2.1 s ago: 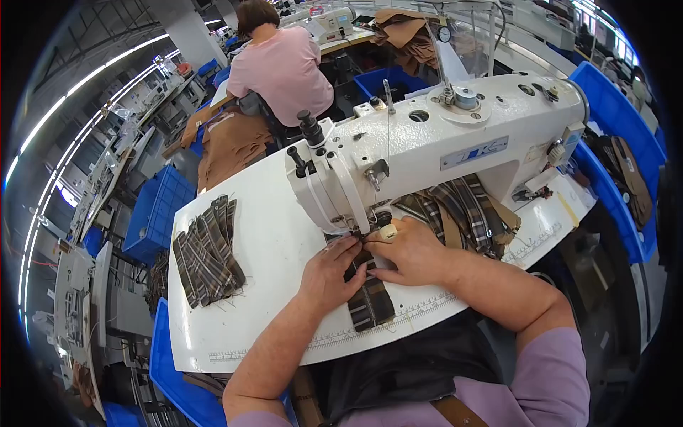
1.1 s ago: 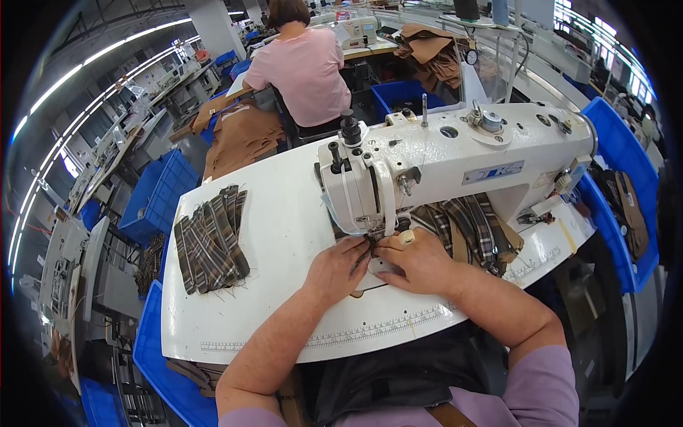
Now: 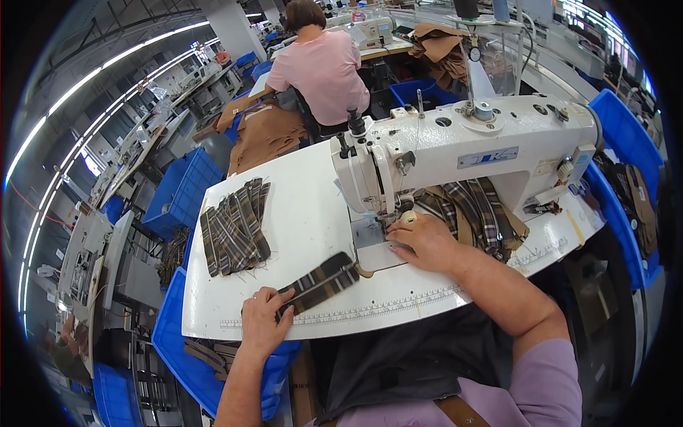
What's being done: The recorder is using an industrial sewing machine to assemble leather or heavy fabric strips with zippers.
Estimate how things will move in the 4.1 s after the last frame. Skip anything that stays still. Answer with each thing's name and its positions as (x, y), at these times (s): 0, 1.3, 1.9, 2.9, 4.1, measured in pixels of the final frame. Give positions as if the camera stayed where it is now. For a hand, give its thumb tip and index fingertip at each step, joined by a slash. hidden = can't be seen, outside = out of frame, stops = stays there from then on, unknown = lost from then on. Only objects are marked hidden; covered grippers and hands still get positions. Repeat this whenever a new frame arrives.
plaid fabric zipper strip: (315, 285) (385, 295) (381, 269) (359, 219) (242, 223)
left hand: (288, 308)/(289, 293) (400, 296)/(376, 234) (396, 289)/(378, 236) (380, 256)/(378, 239) (272, 270)/(271, 254)
right hand: (394, 251)/(391, 241) (390, 264)/(390, 239) (392, 264)/(390, 238) (393, 261)/(391, 240) (485, 233)/(493, 209)

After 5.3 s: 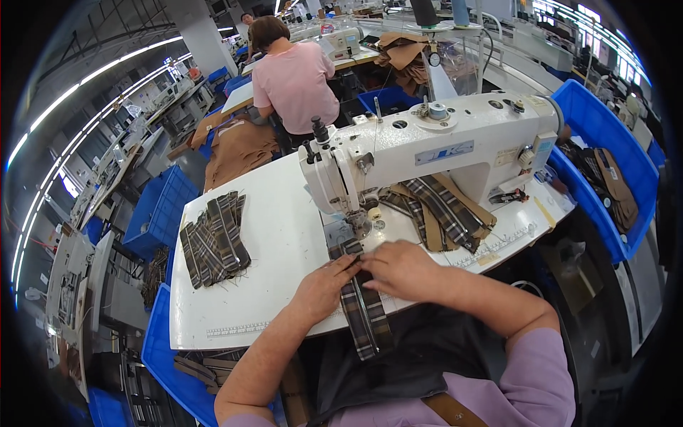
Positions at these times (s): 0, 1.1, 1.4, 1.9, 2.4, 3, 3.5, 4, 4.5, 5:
plaid fabric zipper strip: (362, 302) (359, 291) (359, 280) (351, 260) (343, 238) (314, 200) (305, 219) (318, 306) (357, 289) (359, 287)
left hand: (336, 284)/(357, 263) (355, 266)/(353, 238) (356, 265)/(352, 237) (356, 264)/(351, 240) (356, 263)/(352, 242) (354, 254)/(348, 231) (327, 251)/(317, 234) (304, 316)/(313, 303) (361, 300)/(351, 249) (367, 285)/(356, 245)
right hand: (367, 290)/(372, 270) (369, 267)/(363, 241) (368, 267)/(365, 241) (369, 265)/(365, 240) (370, 264)/(363, 239) (369, 261)/(365, 239) (370, 252)/(368, 239) (368, 254)/(366, 242) (369, 262)/(363, 242) (369, 263)/(364, 241)

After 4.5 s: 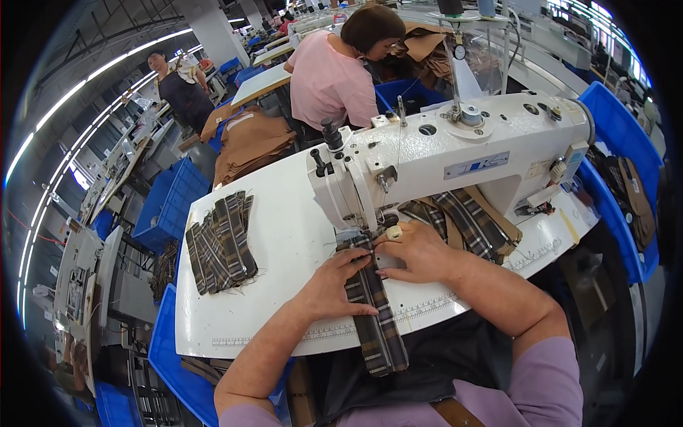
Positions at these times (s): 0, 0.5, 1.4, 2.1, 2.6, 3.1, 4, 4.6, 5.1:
plaid fabric zipper strip: (370, 307) (374, 308) (371, 288) (355, 251) (335, 218) (327, 198) (237, 237) stops
plaid fabric zipper strip: (477, 220) (477, 220) (477, 220) (477, 220) (477, 220) (477, 220) (477, 220) (478, 202) (388, 321)
left hand: (375, 315)/(365, 259) (381, 299)/(371, 255) (378, 292)/(373, 257) (379, 286)/(372, 256) (372, 270)/(367, 248) (358, 243)/(349, 228) (335, 309)/(328, 278) (362, 310)/(361, 280) (368, 295)/(387, 274)
right hand: (385, 275)/(378, 253) (384, 276)/(379, 252) (383, 276)/(380, 250) (383, 275)/(378, 249) (383, 274)/(380, 249) (387, 265)/(385, 248) (407, 230)/(415, 224) (474, 213)/(479, 211) (400, 315)/(406, 302)

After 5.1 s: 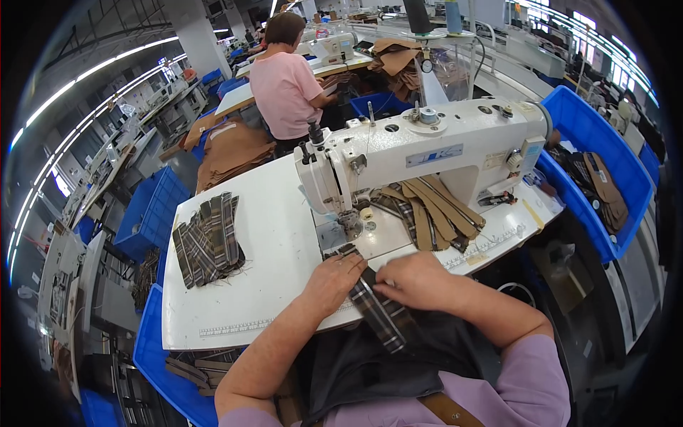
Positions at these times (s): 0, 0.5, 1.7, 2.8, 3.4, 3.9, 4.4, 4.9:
plaid fabric zipper strip: (368, 300) (355, 300) (352, 277) (336, 233) (311, 199) (265, 256) (264, 274) (346, 310)
left hand: (349, 282)/(366, 262) (343, 269)/(350, 256) (353, 266)/(346, 242) (349, 259)/(345, 242) (349, 251)/(340, 228) (305, 284)/(281, 266) (266, 312)/(258, 290) (341, 313)/(341, 308)
right hand: (380, 295)/(384, 284) (364, 267)/(358, 248) (363, 262)/(360, 242) (363, 259)/(359, 239) (361, 258)/(358, 240) (365, 254)/(359, 241) stops

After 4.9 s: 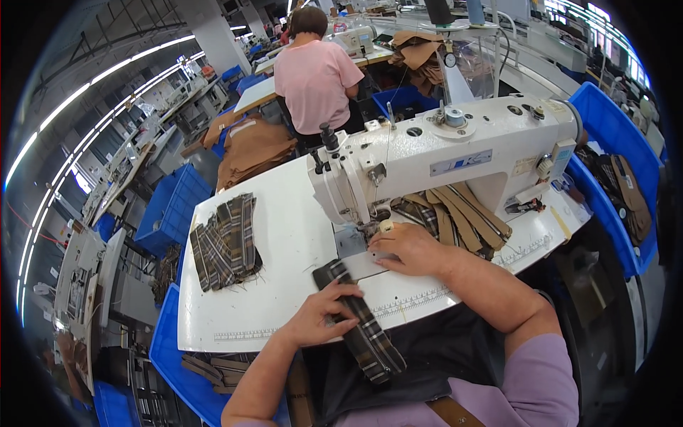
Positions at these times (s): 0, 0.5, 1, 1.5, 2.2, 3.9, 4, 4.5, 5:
plaid fabric zipper strip: (359, 322) (370, 312) (371, 306) (363, 282) (352, 247) (228, 250) stops
plaid fabric zipper strip: hidden hidden hidden hidden hidden (478, 219) (477, 216) (396, 325) (367, 313)
left hand: (354, 326)/(354, 320) (373, 308)/(360, 254) (374, 302)/(362, 249) (371, 299)/(368, 260) (366, 282)/(366, 262) (323, 292)/(327, 276) (370, 291)/(373, 267) (369, 286)/(385, 261) (346, 282)/(360, 266)
right hand: (382, 264)/(375, 252) (377, 272)/(372, 253) (375, 273)/(372, 250) (377, 275)/(373, 248) (379, 272)/(373, 248) (469, 213)/(473, 210) (485, 211)/(486, 205) (414, 329)/(413, 329) (376, 276)/(372, 254)

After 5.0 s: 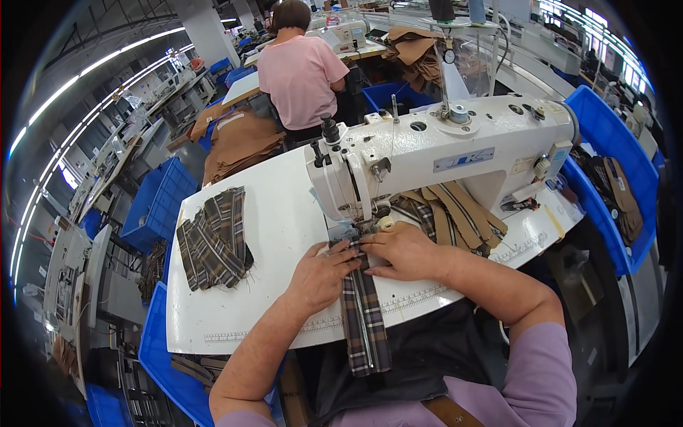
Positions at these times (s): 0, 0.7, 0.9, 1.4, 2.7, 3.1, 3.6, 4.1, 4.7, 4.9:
plaid fabric zipper strip: (362, 310) (367, 304) (365, 303) (357, 280) (324, 208) (311, 205) (306, 285) (372, 304) (364, 301) (368, 298)
left hand: (340, 278)/(354, 261) (362, 270)/(355, 240) (362, 269)/(355, 240) (363, 275)/(355, 243) (359, 256)/(353, 231) (349, 247)/(328, 223) (293, 304)/(287, 295) (374, 300)/(366, 262) (367, 299)/(354, 241) (366, 297)/(356, 241)
right hand: (371, 271)/(367, 249) (373, 267)/(369, 245) (373, 268)/(368, 245) (373, 269)/(368, 244) (373, 266)/(370, 244) (374, 261)/(370, 244) (375, 255)/(373, 242) (375, 265)/(367, 249) stops

